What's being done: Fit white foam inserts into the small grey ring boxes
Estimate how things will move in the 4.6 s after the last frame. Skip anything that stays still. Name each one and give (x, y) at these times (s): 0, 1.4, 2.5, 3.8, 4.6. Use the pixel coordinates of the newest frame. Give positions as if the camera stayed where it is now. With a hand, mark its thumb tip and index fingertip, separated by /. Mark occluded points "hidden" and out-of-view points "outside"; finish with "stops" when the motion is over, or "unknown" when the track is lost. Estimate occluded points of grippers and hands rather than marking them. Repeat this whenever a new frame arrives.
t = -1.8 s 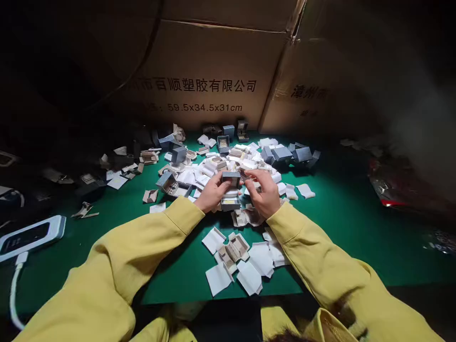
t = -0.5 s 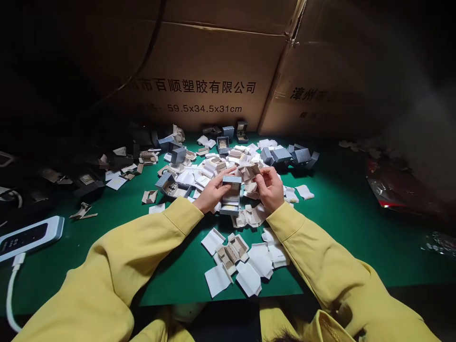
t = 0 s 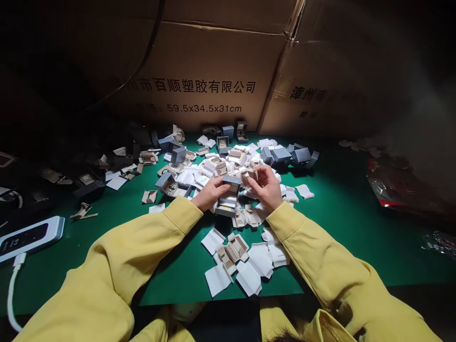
small grey hinged ring box: (228, 195) (229, 194) (227, 193) (213, 184) (216, 188)
left hand: (233, 184)/(238, 182) (232, 183)/(237, 178) (232, 182)/(235, 179) (215, 168)/(224, 170) (222, 173)/(231, 175)

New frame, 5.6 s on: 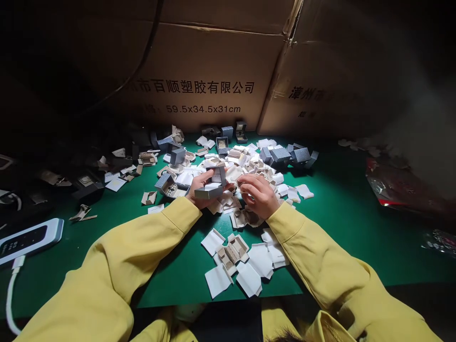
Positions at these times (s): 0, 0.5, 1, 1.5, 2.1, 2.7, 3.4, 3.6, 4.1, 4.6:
small grey hinged ring box: (212, 185) (213, 185) (220, 193) (221, 192) (234, 201) (228, 193) (222, 192) (226, 198) stops
white and beige folded insert: (241, 187) (240, 183) (249, 176) (259, 173) (246, 178) (244, 181) (244, 179) (245, 183) stops
left hand: (214, 170)/(224, 170) (216, 169)/(226, 169) (226, 180)/(236, 176) (227, 181)/(234, 178) (232, 198)/(246, 188) (231, 184)/(236, 175) (226, 180)/(235, 176) (231, 188)/(240, 182) stops
right hand: (244, 191)/(238, 193) (245, 191)/(239, 187) (255, 173)/(257, 163) (255, 173)/(264, 161) (244, 182)/(245, 175) (241, 186)/(242, 177) (243, 186)/(242, 177) (246, 181)/(243, 178) (248, 178)/(242, 180) (250, 179)/(244, 178)

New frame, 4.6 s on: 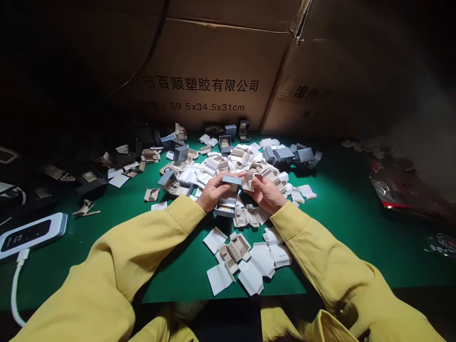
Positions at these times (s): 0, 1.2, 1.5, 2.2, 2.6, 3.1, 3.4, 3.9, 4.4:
small grey hinged ring box: (228, 196) (223, 188) (221, 185) (223, 190) (225, 194) (220, 192) (221, 193) (228, 195) (226, 194)
white and beige folded insert: hidden (258, 191) (258, 191) (258, 191) (251, 187) (247, 186) (248, 189) stops
left hand: (232, 186)/(241, 181) (228, 174)/(232, 174) (225, 170)/(230, 172) (228, 174)/(238, 176) (232, 182)/(243, 185) (228, 177)/(235, 180) (230, 178)/(237, 182) (239, 184)/(244, 185) (236, 183)/(243, 186)
right hand: (253, 178)/(247, 177) (339, 151)/(328, 155) (279, 171)/(283, 175) (264, 187)/(259, 188) (258, 194)/(252, 193) (253, 199)/(249, 181) (254, 200)/(249, 181) (257, 196)/(246, 181) (254, 197)/(245, 181)

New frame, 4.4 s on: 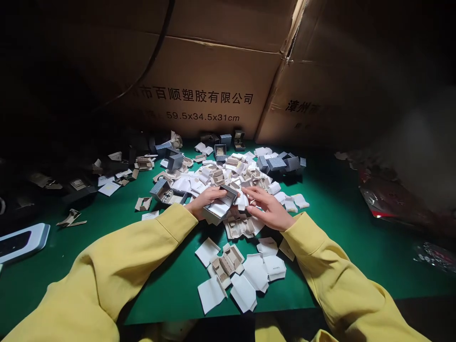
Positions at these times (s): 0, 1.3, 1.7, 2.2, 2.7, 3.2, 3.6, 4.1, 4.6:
small grey hinged ring box: (220, 204) (226, 201) (227, 199) (229, 201) (229, 199) (223, 195) (223, 195) (229, 202) (231, 202)
white and beige folded insert: (242, 200) (248, 190) (239, 196) (237, 202) (237, 201) (230, 202) (228, 201) (237, 206) hidden
left hand: (231, 193)/(237, 195) (237, 200)/(232, 190) (239, 205)/(232, 190) (242, 208)/(235, 191) (242, 202)/(234, 191) (231, 189)/(228, 186) (229, 187)/(229, 185) (239, 206)/(234, 195) (242, 209)/(236, 195)
right hand: (248, 207)/(239, 191) (247, 201)/(249, 185) (239, 208)/(240, 194) (240, 211)/(236, 197) (240, 211)/(233, 196) (241, 213)/(229, 202) (242, 211)/(230, 206) (236, 212)/(235, 199) (234, 213)/(232, 201)

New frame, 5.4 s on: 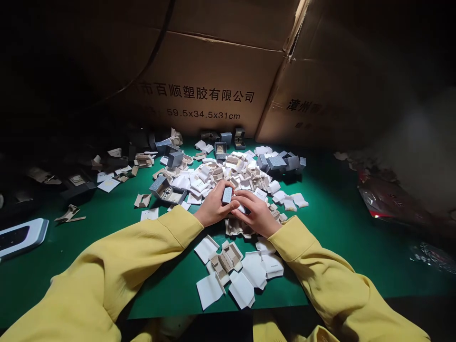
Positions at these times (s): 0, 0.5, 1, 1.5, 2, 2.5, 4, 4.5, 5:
small grey hinged ring box: (229, 199) (229, 197) (230, 198) (230, 197) (231, 197) (228, 196) (228, 188) (231, 195) (233, 198)
left hand: (240, 201)/(234, 191) (241, 201)/(234, 190) (243, 204)/(236, 192) (243, 203)/(237, 191) (242, 203)/(237, 191) (239, 201)/(234, 190) (238, 192)/(236, 189) (240, 205)/(242, 190) (240, 207)/(243, 185)
right hand: (235, 210)/(231, 202) (235, 208)/(232, 202) (235, 213)/(231, 214) (233, 215)/(232, 214) (231, 214)/(229, 212) (235, 215)/(225, 209) (246, 201)/(235, 194) (241, 201)/(238, 196) (243, 197)/(240, 202)

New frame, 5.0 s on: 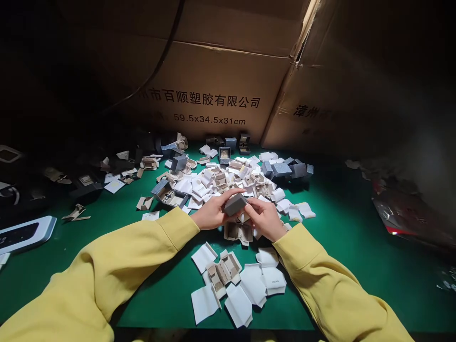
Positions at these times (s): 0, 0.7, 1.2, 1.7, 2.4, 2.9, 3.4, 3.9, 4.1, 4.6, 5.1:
small grey hinged ring box: (234, 205) (233, 208) (234, 206) (233, 200) (229, 201) (229, 199) (232, 201) (235, 199) (237, 201) (242, 194) (252, 203)
left hand: (241, 215)/(245, 192) (241, 216)/(245, 197) (237, 212)/(241, 192) (236, 207)/(237, 196) (235, 207)/(236, 189) (230, 200)/(237, 184) (230, 199)/(234, 192) (239, 196)/(230, 195) (237, 193)/(235, 188) (234, 205)/(226, 175) (240, 219)/(251, 197)
right hand: (244, 204)/(241, 209) (241, 207)/(238, 208) (240, 205)/(237, 201) (238, 203)/(235, 203) (238, 202)/(235, 203) (237, 202)/(234, 201) (238, 201)/(233, 198) (243, 197)/(236, 189) (243, 196)/(242, 188) (238, 199)/(237, 207) (242, 207)/(248, 207)

